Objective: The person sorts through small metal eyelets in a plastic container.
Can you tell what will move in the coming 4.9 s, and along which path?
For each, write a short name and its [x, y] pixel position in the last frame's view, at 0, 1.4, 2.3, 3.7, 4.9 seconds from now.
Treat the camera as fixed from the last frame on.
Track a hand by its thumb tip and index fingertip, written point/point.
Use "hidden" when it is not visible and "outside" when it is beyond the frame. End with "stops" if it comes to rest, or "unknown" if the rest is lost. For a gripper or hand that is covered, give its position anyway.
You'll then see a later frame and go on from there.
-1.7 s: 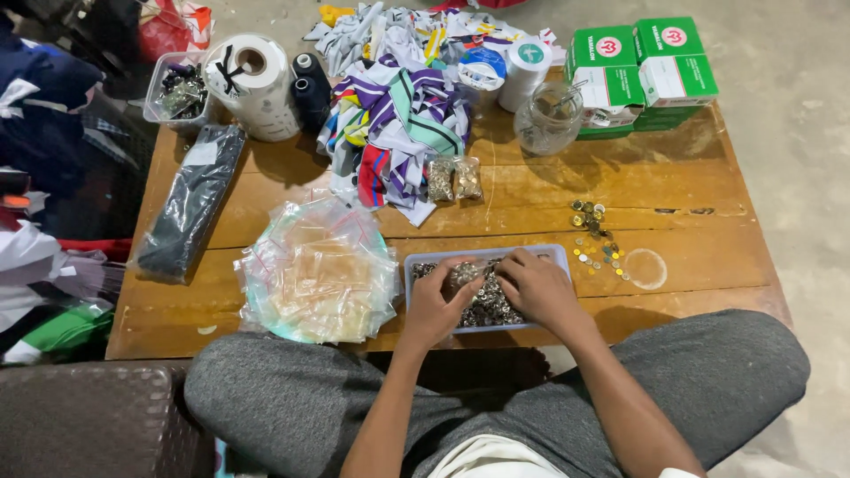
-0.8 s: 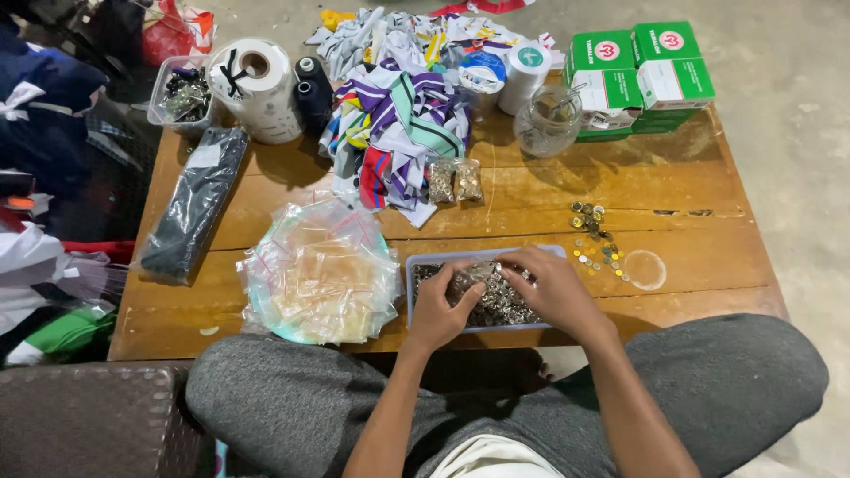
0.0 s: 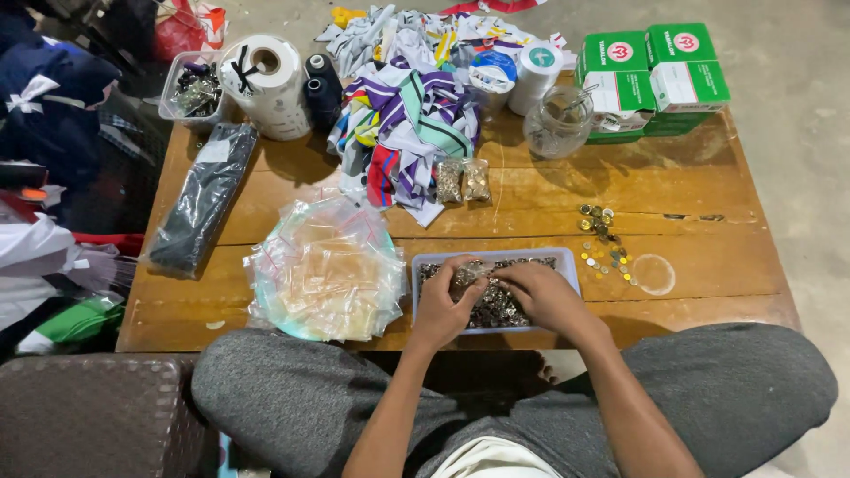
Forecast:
left hand: [482, 285]/[475, 262] [480, 280]/[476, 261] [488, 285]/[474, 272] [490, 298]/[496, 281] [491, 286]/[486, 268]
right hand: [503, 287]/[493, 277] [515, 279]/[496, 261] [516, 276]/[495, 260] [500, 298]/[483, 288] [504, 290]/[501, 273]

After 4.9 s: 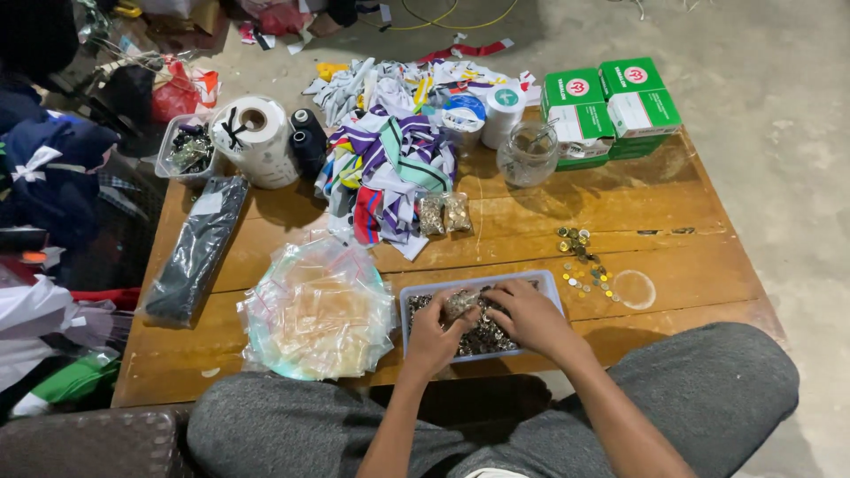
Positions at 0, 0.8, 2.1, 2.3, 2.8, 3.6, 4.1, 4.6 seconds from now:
right hand: [489, 314]/[486, 297] [492, 310]/[483, 302] [486, 319]/[486, 310] [488, 316]/[485, 300] [484, 310]/[484, 300] [489, 298]/[485, 292] [492, 289]/[489, 284] [484, 323]/[479, 315]

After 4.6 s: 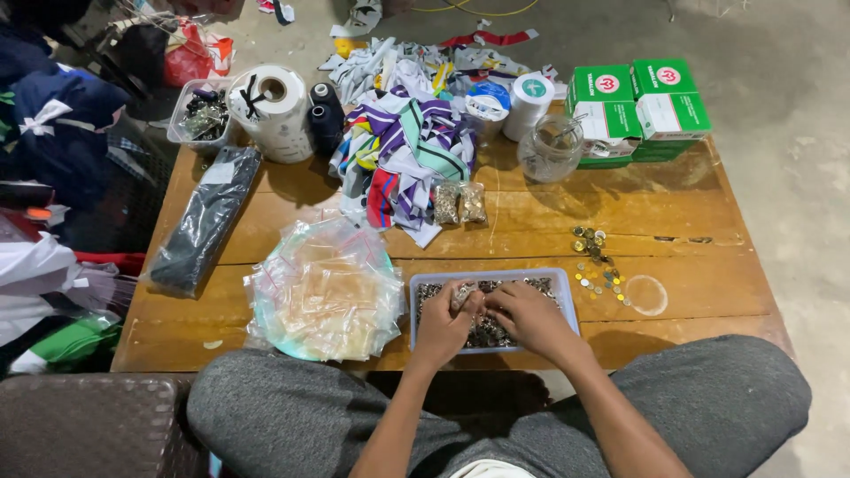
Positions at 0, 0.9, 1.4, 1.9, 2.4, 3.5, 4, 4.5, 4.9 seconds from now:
left hand: [476, 293]/[477, 292] [488, 305]/[485, 301] [491, 307]/[487, 298] [493, 309]/[487, 301] [493, 308]/[485, 305] [471, 287]/[463, 293] stops
right hand: [495, 317]/[489, 308] [503, 311]/[492, 301] [499, 311]/[489, 296] [504, 308]/[493, 295] [503, 305]/[496, 293] [503, 303]/[503, 289] [479, 293]/[482, 284] [477, 298]/[481, 292] [486, 294]/[488, 287]

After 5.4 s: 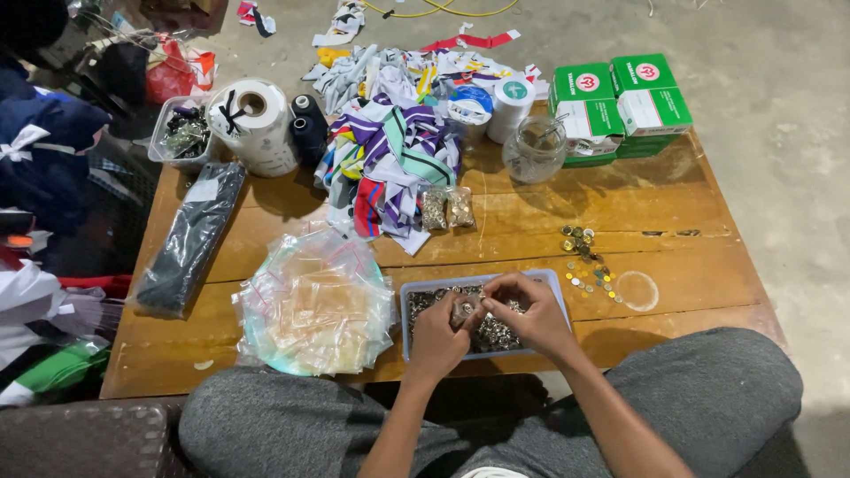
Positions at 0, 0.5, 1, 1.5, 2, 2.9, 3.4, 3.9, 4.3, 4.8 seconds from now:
small clear bag of metal eyelets: [465, 311] [468, 314] [454, 297] [456, 297] [457, 299] [456, 300] [447, 302] stops
left hand: [483, 312]/[471, 309] [484, 324]/[479, 300] [463, 305]/[455, 281] [465, 301]/[461, 276] [477, 299]/[468, 292] [471, 296]/[466, 300] [467, 293]/[463, 285] stops
right hand: [484, 302]/[485, 289] [479, 311]/[473, 302] [496, 296]/[492, 288] [487, 321]/[478, 304] [493, 314]/[480, 301] [491, 315]/[477, 306] [491, 311]/[483, 298] [487, 312]/[481, 306] [496, 314]/[483, 306] [482, 316]/[476, 304]

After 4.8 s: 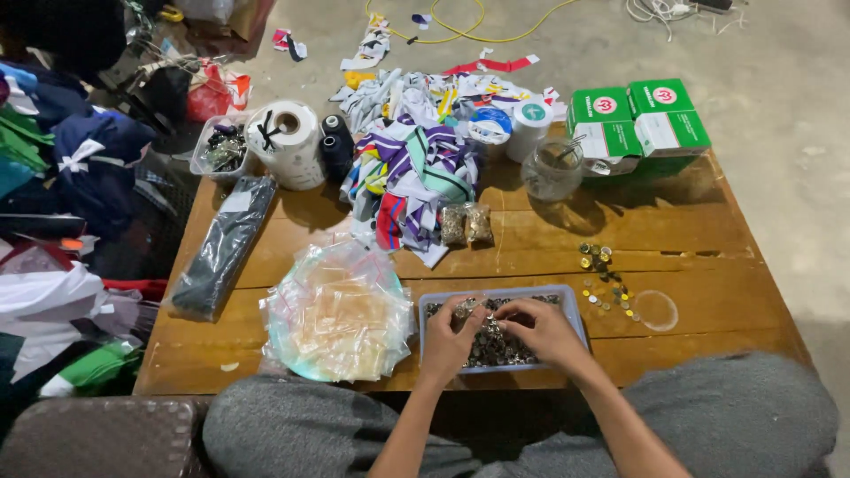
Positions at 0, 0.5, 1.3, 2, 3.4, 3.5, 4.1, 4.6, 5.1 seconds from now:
small clear bag of metal eyelets: [466, 313] [469, 312] [485, 319] [475, 311] [483, 317] stops
left hand: [481, 308]/[480, 301] [483, 307]/[483, 298] [498, 328]/[497, 310] [492, 317]/[486, 295] [498, 335]/[494, 303] [499, 333]/[497, 307] [496, 332]/[496, 306] [486, 329]/[493, 313] [487, 323]/[499, 310]
right hand: [498, 330]/[493, 318] [508, 318]/[501, 304] [496, 313]/[493, 300] [524, 321]/[510, 306] [501, 315]/[493, 307] [502, 316]/[494, 309] [502, 318]/[490, 306] [494, 324]/[481, 308] [502, 321]/[494, 309]

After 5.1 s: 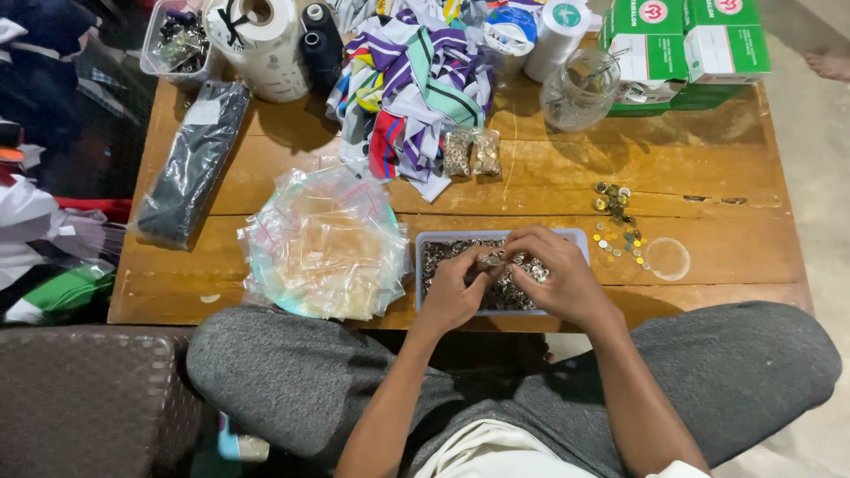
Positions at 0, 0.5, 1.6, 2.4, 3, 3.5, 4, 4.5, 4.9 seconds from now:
left hand: [493, 269]/[507, 256] [499, 266]/[505, 259] [500, 271]/[500, 265] [501, 263]/[501, 247] [496, 253]/[491, 245] [499, 258]/[493, 248] [498, 257]/[495, 248] [502, 263]/[499, 252] [503, 270]/[500, 254]
right hand: [509, 267]/[502, 255] [511, 265]/[503, 254] [513, 263]/[507, 252] [511, 278]/[503, 259] [512, 266]/[498, 248] [510, 268]/[503, 248] [509, 273]/[506, 253] [527, 257]/[514, 246] [520, 253]/[510, 242]

